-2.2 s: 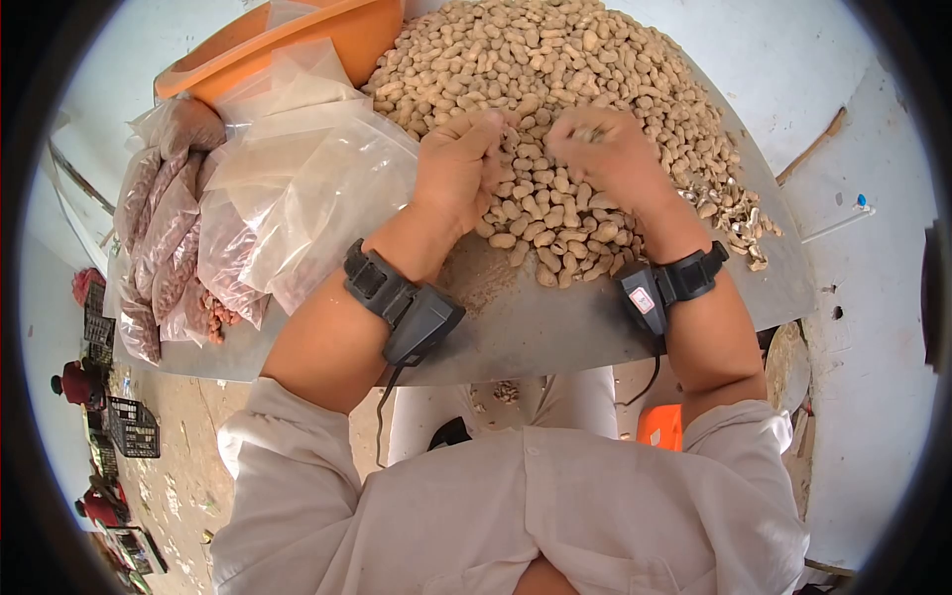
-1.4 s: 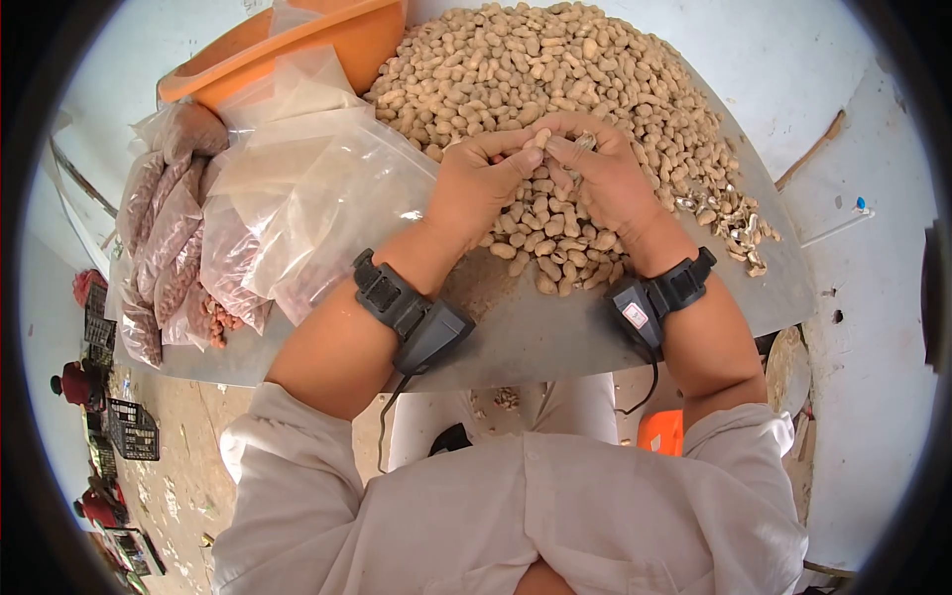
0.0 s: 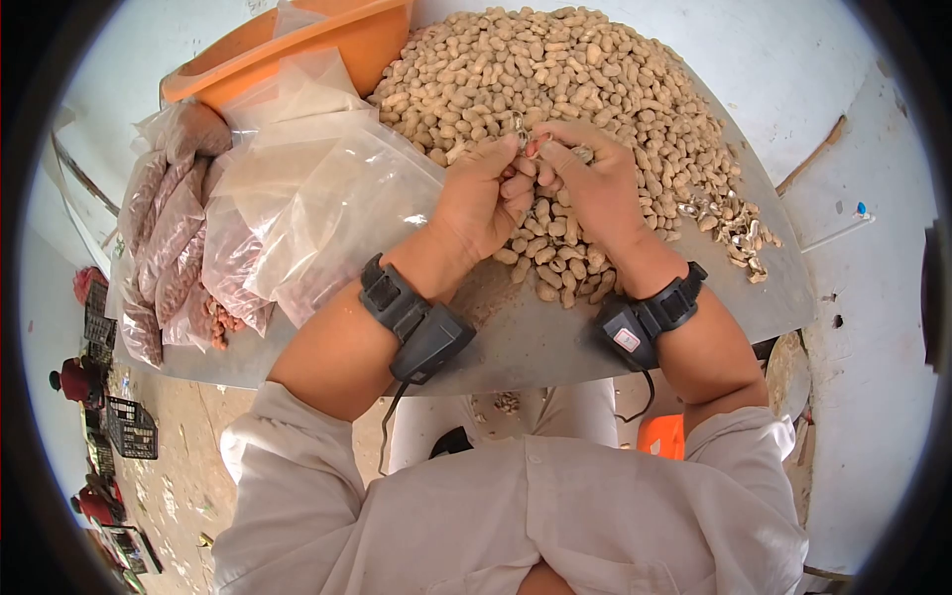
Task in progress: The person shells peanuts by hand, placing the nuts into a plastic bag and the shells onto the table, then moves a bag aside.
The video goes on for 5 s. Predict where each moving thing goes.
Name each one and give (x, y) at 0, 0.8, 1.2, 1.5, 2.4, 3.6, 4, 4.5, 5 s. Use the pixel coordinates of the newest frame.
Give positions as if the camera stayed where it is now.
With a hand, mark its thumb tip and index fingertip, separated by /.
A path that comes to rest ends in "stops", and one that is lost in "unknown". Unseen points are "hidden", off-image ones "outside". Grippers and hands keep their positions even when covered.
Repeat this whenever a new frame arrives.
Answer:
peanut pod: (528, 143) (548, 145) hidden hidden hidden hidden hidden hidden hidden
peanut pod: hidden hidden hidden hidden (536, 146) (532, 150) (532, 150) (526, 139) (508, 138)
left hand: (512, 135)/(530, 155) (521, 142)/(535, 160) (488, 126)/(512, 136) (495, 129)/(517, 139) (531, 145)/(537, 139) (528, 138)/(538, 144) (521, 135)/(536, 143) (506, 134)/(528, 133) (493, 135)/(509, 155)
right hand: (545, 150)/(536, 139) (565, 130)/(552, 114) (572, 169)/(565, 162) (570, 202)/(566, 192) (553, 163)/(548, 147) (544, 148)/(536, 157) (546, 145)/(532, 145) (547, 152)/(548, 143) (537, 163)/(524, 153)

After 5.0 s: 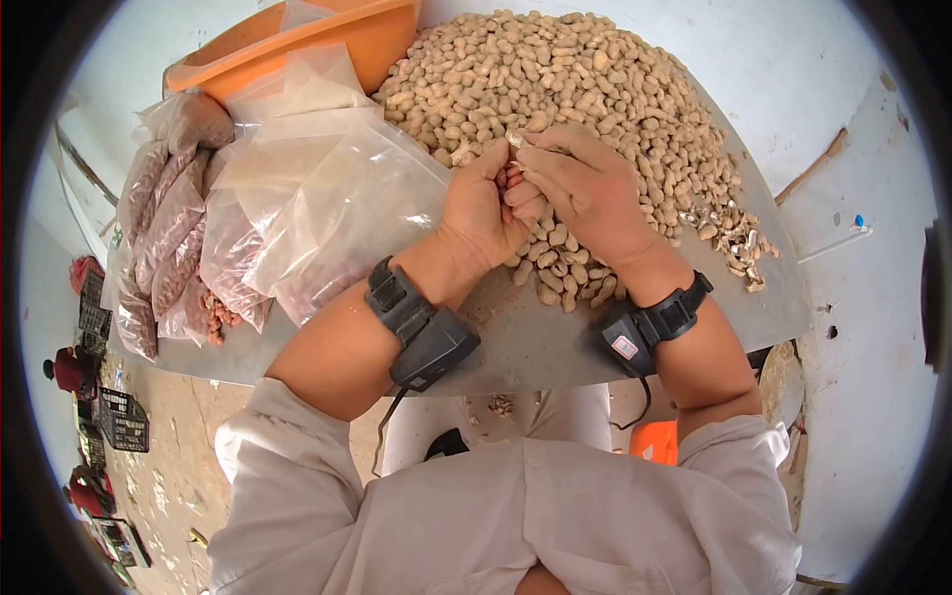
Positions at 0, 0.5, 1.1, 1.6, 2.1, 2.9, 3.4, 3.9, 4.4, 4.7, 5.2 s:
peanut pod: (516, 141) (517, 143) (535, 146) (581, 123) hidden hidden hidden hidden hidden hidden hidden
handful of red peanut kernels: (512, 178) (512, 176) hidden hidden hidden (477, 169) (474, 156) hidden hidden hidden hidden
heap of unshelled peanuts: (558, 109) (558, 109) (558, 109) (558, 109) (558, 109) (558, 109) (544, 136) (550, 127) stops
left hand: (500, 137)/(516, 158) (502, 140)/(514, 159) (517, 138)/(523, 142) (507, 136)/(525, 152) (503, 135)/(521, 150) (452, 128)/(481, 132) (462, 116)/(483, 127) (460, 118)/(484, 130) (445, 109)/(467, 120) (446, 111)/(466, 121) (454, 112)/(476, 123)
right hand: (544, 167)/(532, 157) (543, 165)/(538, 148) (551, 159)/(552, 144) (598, 136)/(599, 120) (739, 206)/(746, 206) (511, 168)/(500, 156) (606, 301)/(565, 286) (571, 241)/(545, 231) (528, 293)/(493, 288) (577, 191)/(547, 176) (649, 289)/(605, 284)

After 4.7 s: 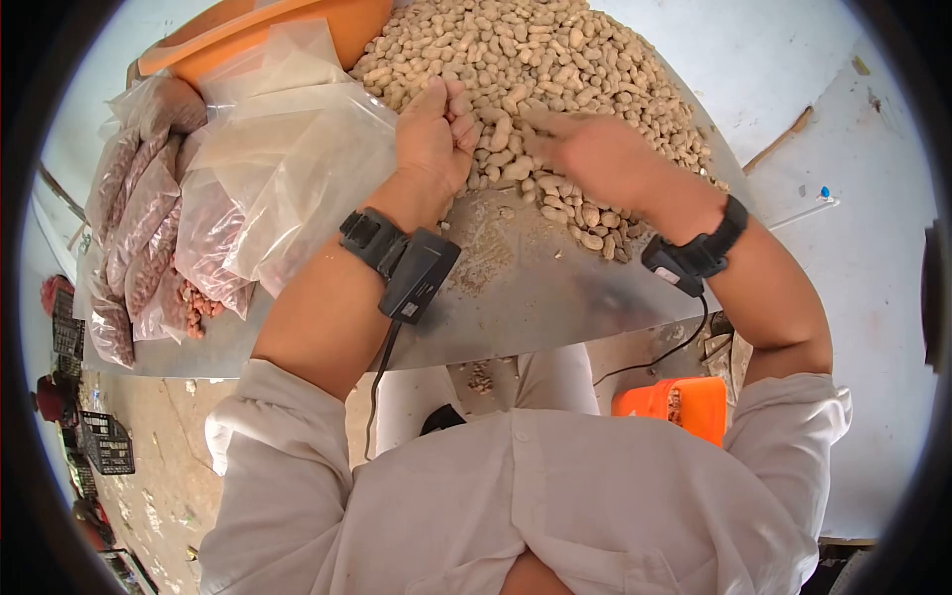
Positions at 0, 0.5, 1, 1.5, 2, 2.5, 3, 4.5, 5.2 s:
peanut pod: hidden hidden hidden hidden hidden hidden (541, 194) (538, 110) (540, 110)
left hand: (437, 80)/(458, 90) (445, 82)/(468, 92) (449, 82)/(471, 93) stops
right hand: (566, 156)/(537, 142) (637, 246)/(596, 243) (604, 119)/(582, 115) (656, 264)/(624, 258) (696, 213)/(678, 219) (627, 158)/(601, 155) (570, 188)/(547, 182) (548, 109)/(537, 100) (546, 110)/(539, 122)

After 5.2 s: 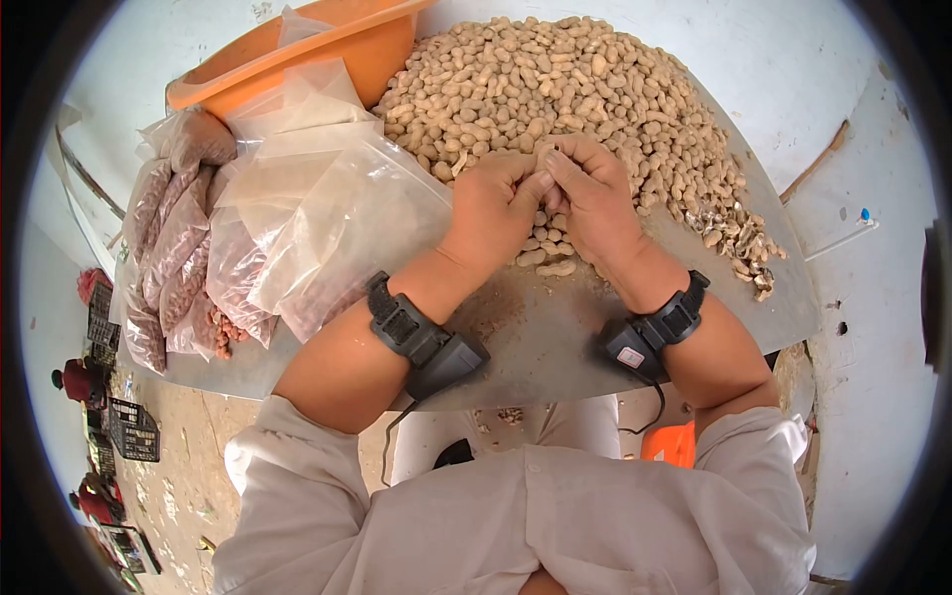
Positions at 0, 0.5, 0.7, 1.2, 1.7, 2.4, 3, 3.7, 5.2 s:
peanut pod: (544, 155) (545, 150) (543, 155) (529, 156) (522, 163) hidden hidden hidden hidden
peanut pod: hidden hidden hidden hidden hidden hidden (569, 153) (538, 165) (532, 159)
handful of red peanut kernels: hidden hidden hidden (515, 191) (508, 191) (507, 187) (507, 178) (506, 167) (511, 195)
left hand: (545, 178)/(543, 193) (543, 166)/(546, 187) (533, 162)/(546, 176) (517, 155)/(541, 170) (506, 153)/(515, 169) (509, 150)/(527, 155) (539, 166)/(543, 151) (534, 159)/(539, 161) (509, 156)/(525, 169)
right hand: (550, 156)/(543, 168) (557, 149)/(546, 158) (562, 149)/(547, 154) (542, 160)/(532, 154) (537, 180)/(532, 161) (688, 116)/(690, 109) (590, 146)/(574, 140) (543, 176)/(541, 179) (555, 164)/(548, 148)

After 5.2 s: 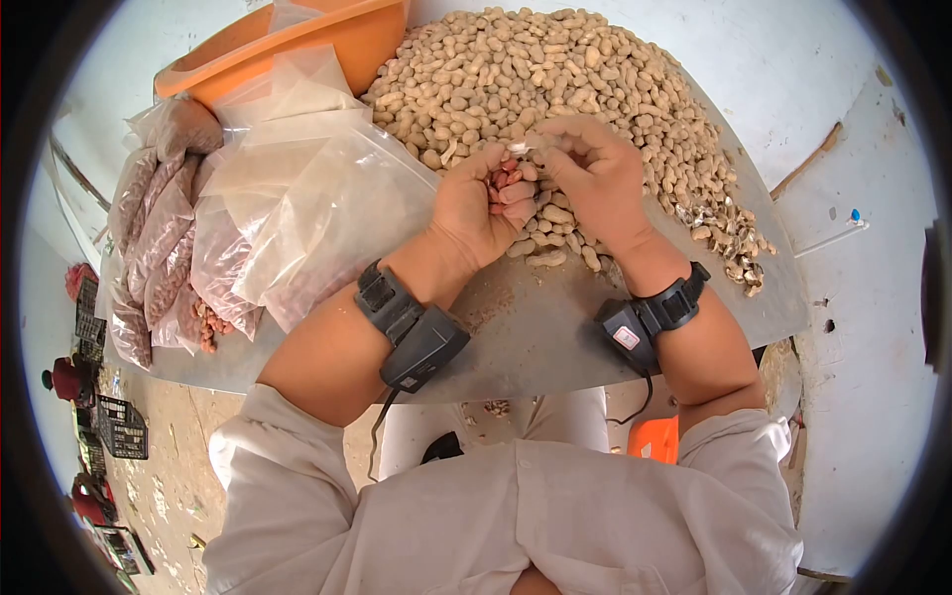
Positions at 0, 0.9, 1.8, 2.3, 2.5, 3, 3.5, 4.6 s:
peanut pod: hidden hidden (537, 148) (533, 150) (529, 142) (531, 141) (733, 88) hidden
left hand: (501, 144)/(517, 158) (498, 140)/(506, 154) (538, 150)/(543, 135) (528, 148)/(539, 154) (523, 147)/(537, 146) (511, 139)/(522, 125) (514, 139)/(519, 124) (507, 135)/(514, 129)
right hand: (548, 153)/(542, 137) (629, 118)/(614, 97) (560, 139)/(550, 132) (536, 154)/(535, 173) (538, 147)/(531, 164) (552, 136)/(528, 141) (755, 109)/(713, 70) (554, 168)/(551, 153)

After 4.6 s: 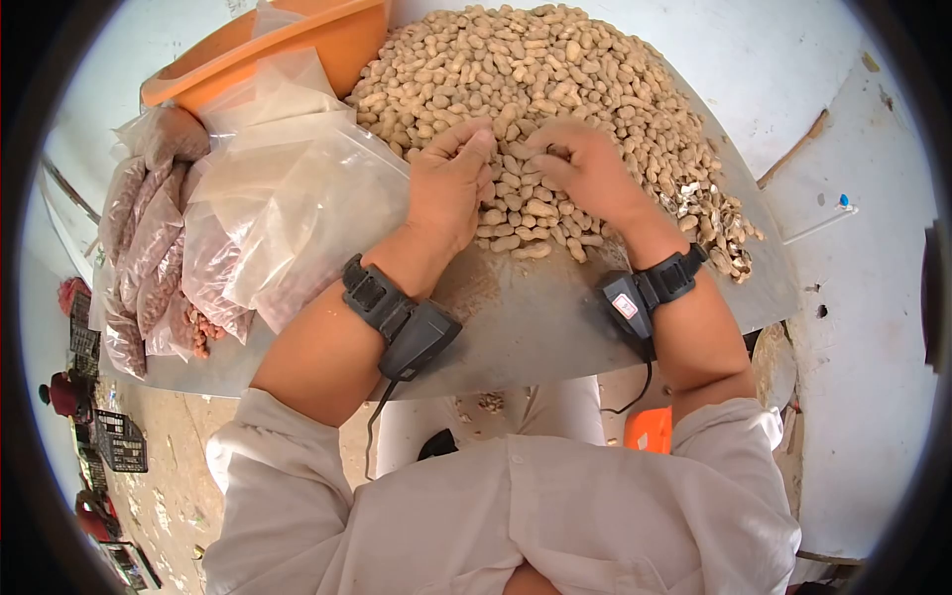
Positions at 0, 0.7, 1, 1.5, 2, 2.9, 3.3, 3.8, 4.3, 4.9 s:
peanut pod: (524, 150) (520, 157) (521, 149) (516, 136) (495, 147) hidden hidden hidden hidden hidden
peanut pod: hidden hidden hidden hidden hidden hidden (542, 157) (527, 149) (517, 156) (524, 142)
left hand: (488, 130)/(495, 124) (519, 149)/(523, 150) (511, 144)/(522, 145) (495, 139)/(507, 125) (477, 137)/(502, 128) (471, 127)/(487, 124) (504, 137)/(513, 137) (523, 150)/(531, 142) (526, 158)/(532, 163) (500, 134)/(526, 130)
right hand: (536, 161)/(532, 147) (522, 172)/(525, 167) (518, 161)/(527, 162) (542, 132)/(532, 130) (517, 165)/(511, 149) (567, 148)/(566, 145) (547, 172)/(539, 155) (540, 147)/(528, 137) (523, 162)/(511, 144) (535, 145)/(527, 133)

